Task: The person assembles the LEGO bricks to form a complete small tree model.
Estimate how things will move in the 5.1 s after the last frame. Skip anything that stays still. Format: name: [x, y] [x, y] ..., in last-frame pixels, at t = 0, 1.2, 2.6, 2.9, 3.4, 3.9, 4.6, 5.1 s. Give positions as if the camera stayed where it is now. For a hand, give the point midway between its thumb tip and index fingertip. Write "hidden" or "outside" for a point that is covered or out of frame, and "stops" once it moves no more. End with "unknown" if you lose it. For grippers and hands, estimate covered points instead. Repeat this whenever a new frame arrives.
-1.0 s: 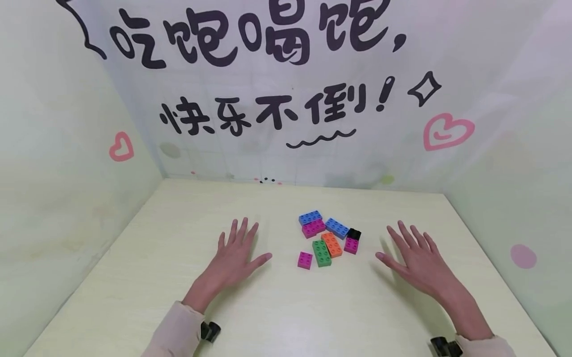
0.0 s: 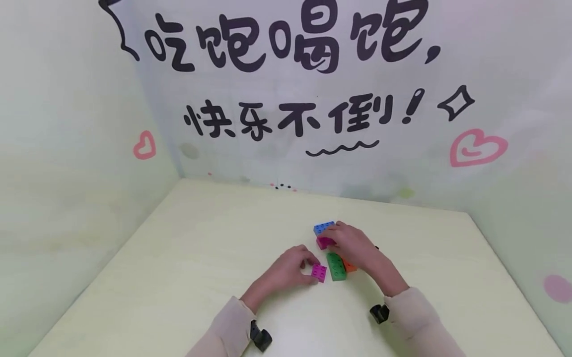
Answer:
small magenta square brick: [318, 272] [320, 270] [346, 279] stops
small magenta square brick: [324, 242] [350, 292] stops
left hand: [321, 275] [321, 274] [347, 284] stops
right hand: [326, 247] [351, 295] [345, 289] [345, 288] [345, 286] [352, 287] stops

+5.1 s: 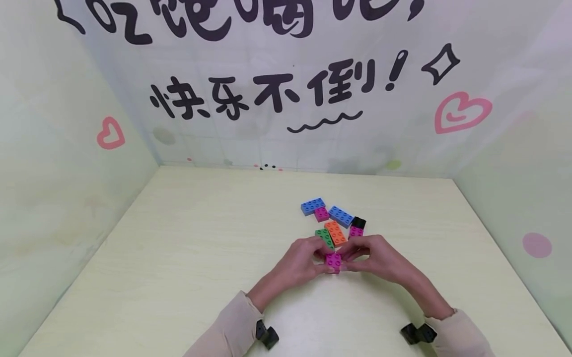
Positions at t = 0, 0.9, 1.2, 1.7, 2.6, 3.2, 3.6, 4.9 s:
small magenta square brick: [356, 232] [356, 232] [356, 232] [356, 235] [351, 237] [336, 256] stops
right hand: [343, 264] [343, 266] [344, 266] [363, 242] [357, 245] [342, 261] stops

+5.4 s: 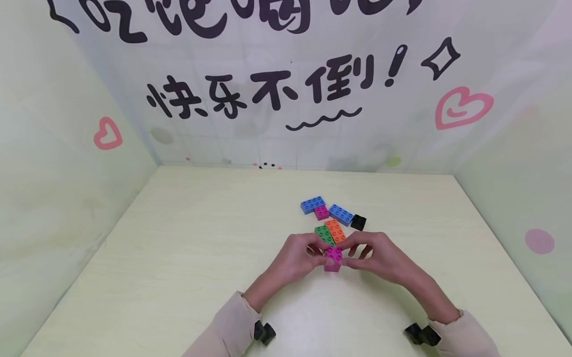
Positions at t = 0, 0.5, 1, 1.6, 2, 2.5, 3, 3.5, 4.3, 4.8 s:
long green brick: [324, 235] [327, 239] [319, 245] [321, 240] [322, 245] stops
long orange brick: [335, 230] [335, 230] [335, 230] [335, 230] [335, 230] [335, 230] [335, 230] [335, 230] [340, 236] [355, 241]
left hand: [333, 258] [327, 244] [323, 249] [332, 244] [335, 251] stops
right hand: [342, 259] [342, 261] [342, 262] [341, 259] [341, 258] [340, 257] [340, 257] [350, 240] [340, 241] [352, 245]

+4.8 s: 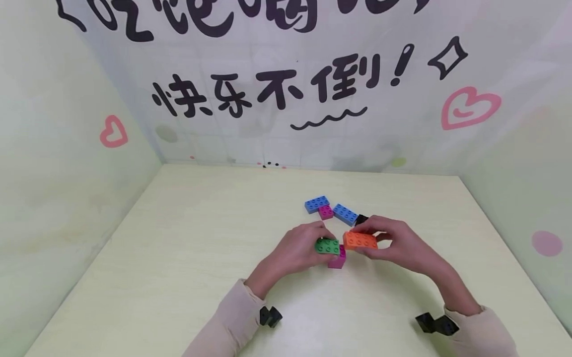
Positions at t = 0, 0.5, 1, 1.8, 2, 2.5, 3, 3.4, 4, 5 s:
long blue brick: [316, 204] [316, 204] [316, 204] [316, 204] [316, 204] [316, 204] [319, 204] [315, 204] [315, 206] [331, 244]
left hand: [336, 252] [337, 252] [338, 253] [337, 254] [337, 254] [338, 254] [323, 214] [318, 209] [320, 212] [333, 249]
right hand: [357, 245] [354, 251] [354, 252] [347, 250] [346, 250] [346, 252] [346, 256] stops

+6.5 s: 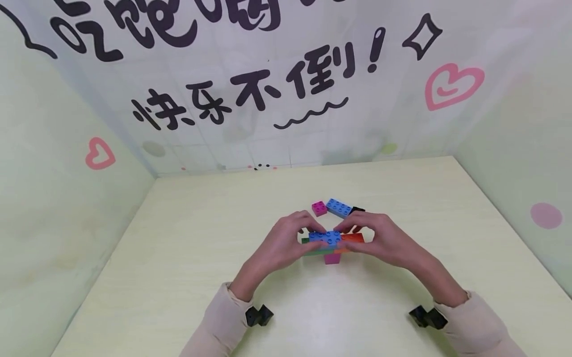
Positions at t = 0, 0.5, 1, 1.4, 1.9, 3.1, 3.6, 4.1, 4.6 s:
small magenta square brick: [319, 208] [319, 208] [319, 208] [317, 209] [348, 222] [348, 236] stops
long green brick: [316, 251] [317, 253] hidden hidden hidden hidden hidden [307, 244] [305, 242]
right hand: [341, 242] [340, 242] [332, 219] [318, 212] [346, 225] [347, 241] [347, 244] [345, 228] [340, 211]

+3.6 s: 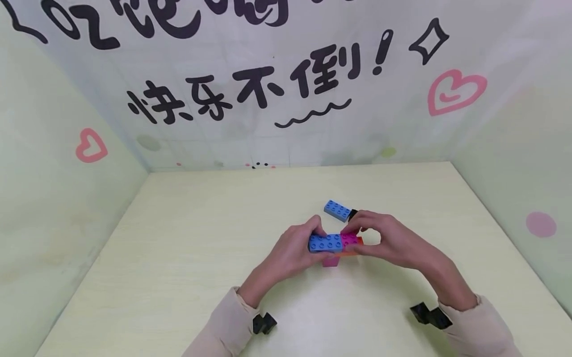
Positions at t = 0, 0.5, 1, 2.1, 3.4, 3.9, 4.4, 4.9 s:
long blue brick: [337, 210] [337, 210] [334, 209] [337, 233] [334, 237] stops
right hand: [349, 247] [347, 231] [340, 213] [343, 239] stops

